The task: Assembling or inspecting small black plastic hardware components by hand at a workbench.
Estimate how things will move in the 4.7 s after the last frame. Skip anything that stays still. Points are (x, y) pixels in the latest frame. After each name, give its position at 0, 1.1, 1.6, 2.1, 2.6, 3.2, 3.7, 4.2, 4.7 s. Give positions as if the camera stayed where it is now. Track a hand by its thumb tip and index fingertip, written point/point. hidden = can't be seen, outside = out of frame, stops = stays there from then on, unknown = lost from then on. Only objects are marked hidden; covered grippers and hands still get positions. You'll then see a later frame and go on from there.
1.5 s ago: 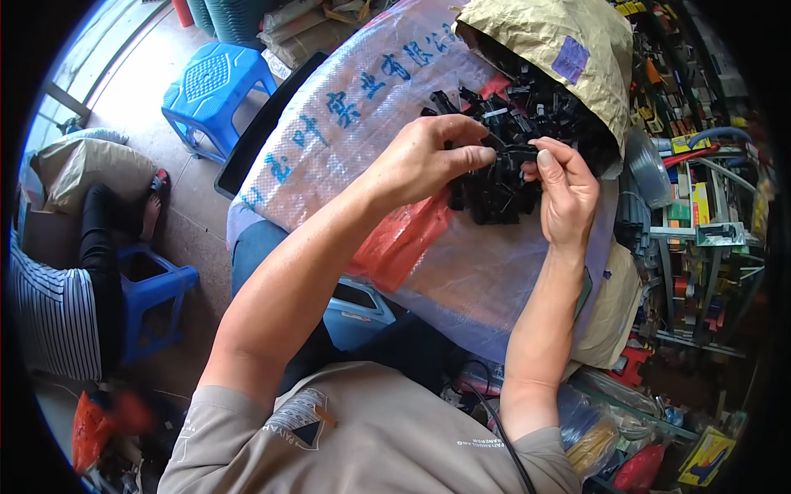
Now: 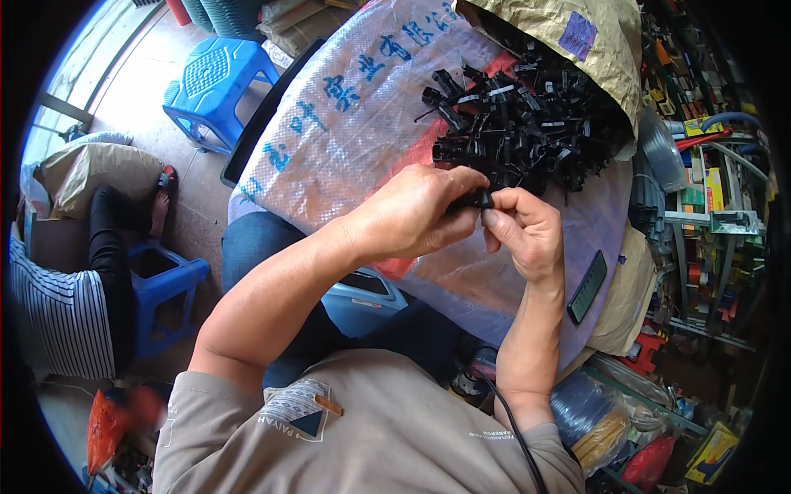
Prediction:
small black plastic clip: hidden (503, 127) (489, 136) (481, 141) (485, 141) (476, 198) hidden hidden hidden
small black plastic clip: hidden hidden hidden hidden hidden hidden (439, 141) (511, 117) (482, 104)
left hand: (470, 214)/(480, 188) (464, 127)/(456, 114) (483, 141)/(478, 136) (476, 156)/(470, 147) (470, 148)/(472, 141) (478, 218)/(468, 194) (389, 53)/(404, 61) (466, 111)/(463, 95) (478, 115)/(468, 111)
right hand: (488, 212)/(482, 209) (527, 104)/(512, 111) (502, 138)/(497, 131) (495, 152)/(488, 139) (497, 149)/(492, 136) (485, 208)/(478, 203) (452, 142)/(437, 116) (525, 98)/(524, 111) (502, 103)/(489, 106)

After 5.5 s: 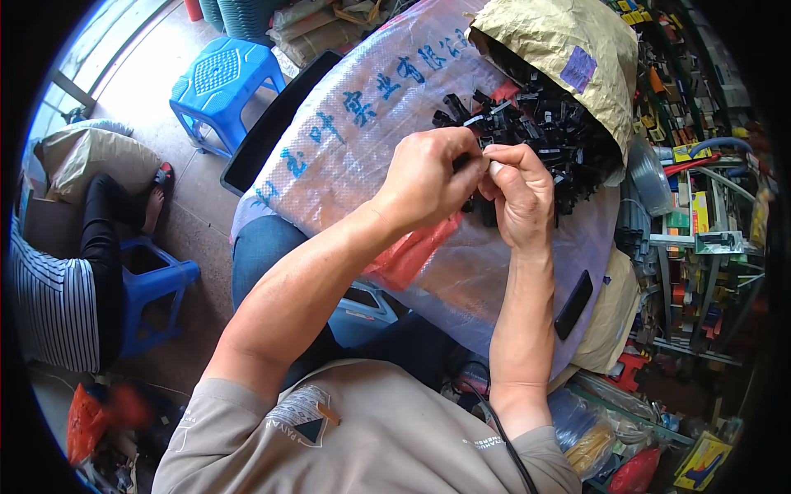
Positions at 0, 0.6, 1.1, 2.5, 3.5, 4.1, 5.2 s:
small black plastic clip: (482, 153) (475, 192) hidden hidden hidden hidden hidden
small black plastic clip: hidden hidden (485, 135) (500, 153) (501, 174) hidden hidden
small black plastic clip: hidden hidden hidden hidden hidden (468, 136) (494, 150)
left hand: (481, 161)/(467, 162) (476, 207)/(471, 189) (414, 77)/(427, 76) (498, 165)/(486, 156) (490, 167)/(494, 177) (447, 126)/(444, 127) (487, 162)/(487, 139)
right hand: (496, 164)/(489, 152) (489, 199)/(481, 198) (487, 134)/(491, 133) (513, 161)/(508, 148) (505, 185)/(498, 177) (477, 147)/(474, 130) (502, 161)/(496, 157)

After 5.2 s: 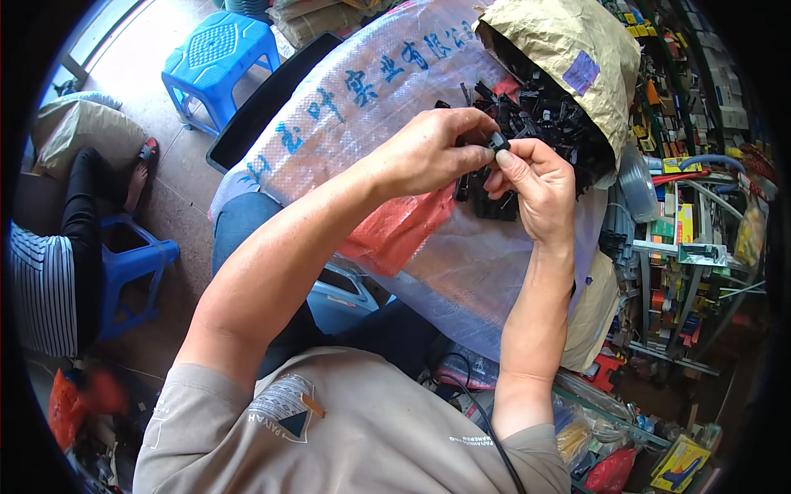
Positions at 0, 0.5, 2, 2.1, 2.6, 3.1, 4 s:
small black plastic clip: (497, 142) (489, 126) hidden hidden hidden hidden hidden
small black plastic clip: hidden hidden (444, 102) (472, 93) (515, 144) (496, 146) (492, 157)
left hand: (490, 153)/(490, 131) (488, 141)/(495, 130) (396, 48)/(401, 53) (401, 58)/(403, 62) (497, 159)/(496, 122) (489, 157)/(493, 142) (486, 153)/(483, 159)
right hand: (503, 153)/(498, 148) (504, 146)/(503, 138) (445, 104)/(443, 82) (467, 99)/(468, 79) (534, 129)/(530, 133) (507, 153)/(502, 140) (493, 169)/(489, 160)

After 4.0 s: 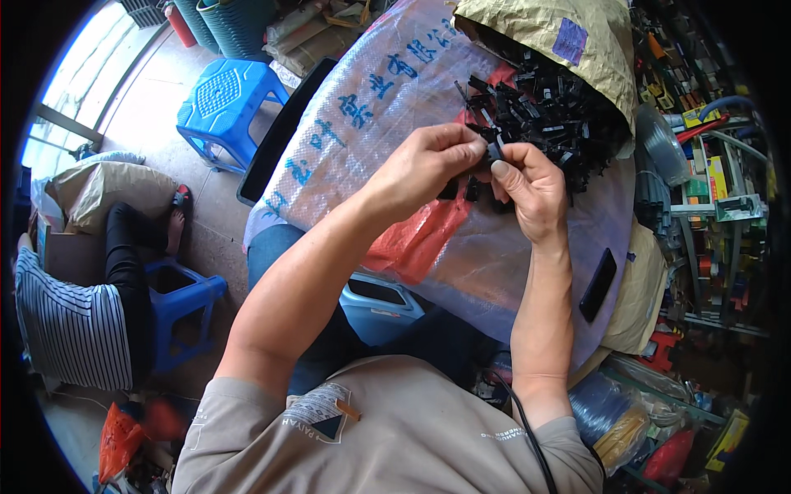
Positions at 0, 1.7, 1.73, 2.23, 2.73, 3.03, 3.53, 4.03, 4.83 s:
small black plastic clip: hidden (505, 148) (503, 148) (498, 152) (499, 169) (488, 194) hidden hidden hidden
small black plastic clip: hidden hidden hidden hidden hidden hidden (480, 138) (530, 131) (500, 153)
left hand: (482, 148)/(484, 155) (497, 160)/(485, 142) (495, 158)/(484, 142) (493, 160)/(489, 158) (493, 171)/(491, 170) (482, 210)/(484, 185) (330, 40)/(311, 31) (471, 123)/(469, 94) (500, 166)/(494, 162)
right hand: (496, 163)/(491, 154) (527, 140)/(511, 129) (524, 144)/(508, 131) (506, 159)/(502, 147) (501, 178)/(499, 176) (496, 204)/(489, 200) (498, 137)/(482, 126) (541, 116)/(531, 120) (513, 158)/(503, 148)

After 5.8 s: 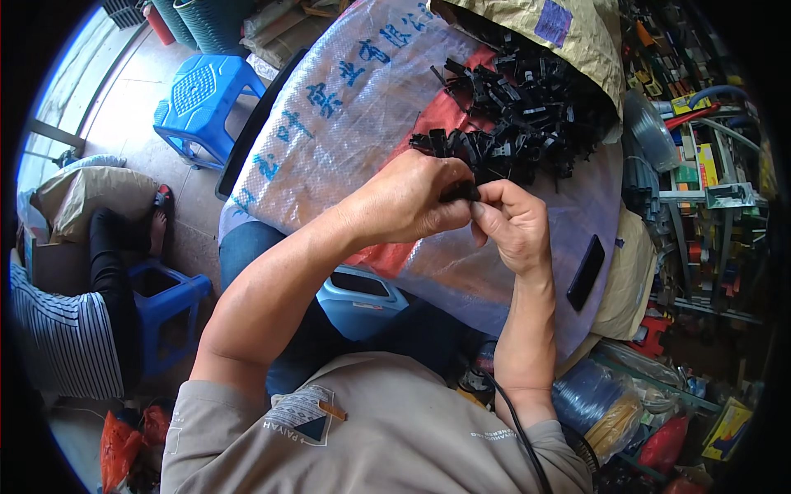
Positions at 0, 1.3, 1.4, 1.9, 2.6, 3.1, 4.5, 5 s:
small black plastic clip: hidden (488, 139) (488, 139) (482, 136) (486, 159) (469, 194) hidden hidden
small black plastic clip: hidden hidden hidden hidden hidden hidden (469, 134) (481, 147)
left hand: (468, 209)/(460, 191) (468, 148)/(457, 102) (474, 155)/(464, 107) (479, 149)/(471, 144) (476, 146)/(479, 158) (475, 213)/(465, 191) (458, 126)/(454, 113) (492, 162)/(481, 146)
right hand: (475, 204)/(469, 202) (505, 124)/(503, 126) (504, 125)/(502, 128) (493, 149)/(487, 133) (488, 171)/(483, 163) (478, 206)/(472, 202) (438, 204)/(475, 119) (499, 150)/(495, 137)

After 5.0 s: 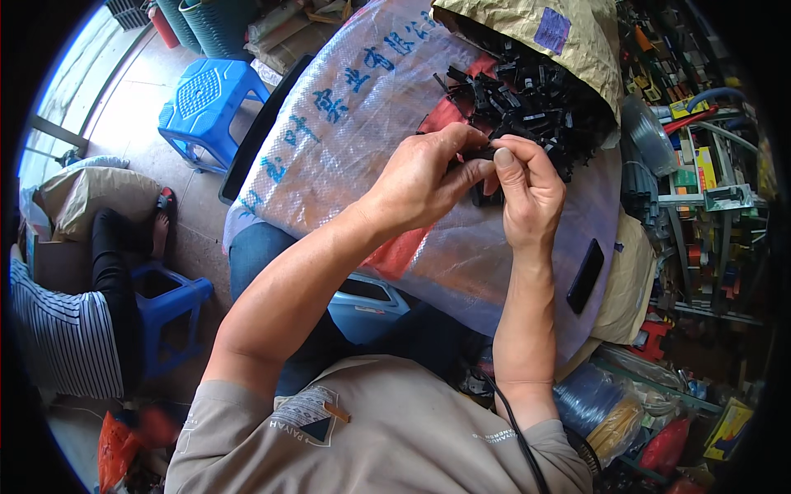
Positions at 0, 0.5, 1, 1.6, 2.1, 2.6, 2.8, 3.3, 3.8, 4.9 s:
small black plastic clip: (482, 152) (485, 157) (495, 170) (477, 191) hidden hidden hidden hidden hidden hidden
small black plastic clip: hidden hidden hidden hidden (484, 141) (492, 145) (481, 151) (477, 144) (465, 129) (471, 165)
left hand: (492, 166)/(482, 151) (478, 167)/(472, 161) (485, 160)/(487, 171) (483, 210)/(472, 188) (440, 108)/(443, 120) (487, 168)/(481, 135) (487, 167)/(484, 150) (473, 155)/(470, 154) (453, 127)/(457, 123) (466, 170)/(465, 155)
right hand: (499, 155)/(495, 143) (496, 166)/(491, 151) (498, 181)/(492, 171) (486, 201)/(481, 201) (493, 130)/(491, 127) (504, 147)/(502, 132) (495, 155)/(494, 139) (489, 156)/(484, 142) (483, 180)/(484, 156) (481, 174)/(475, 170)

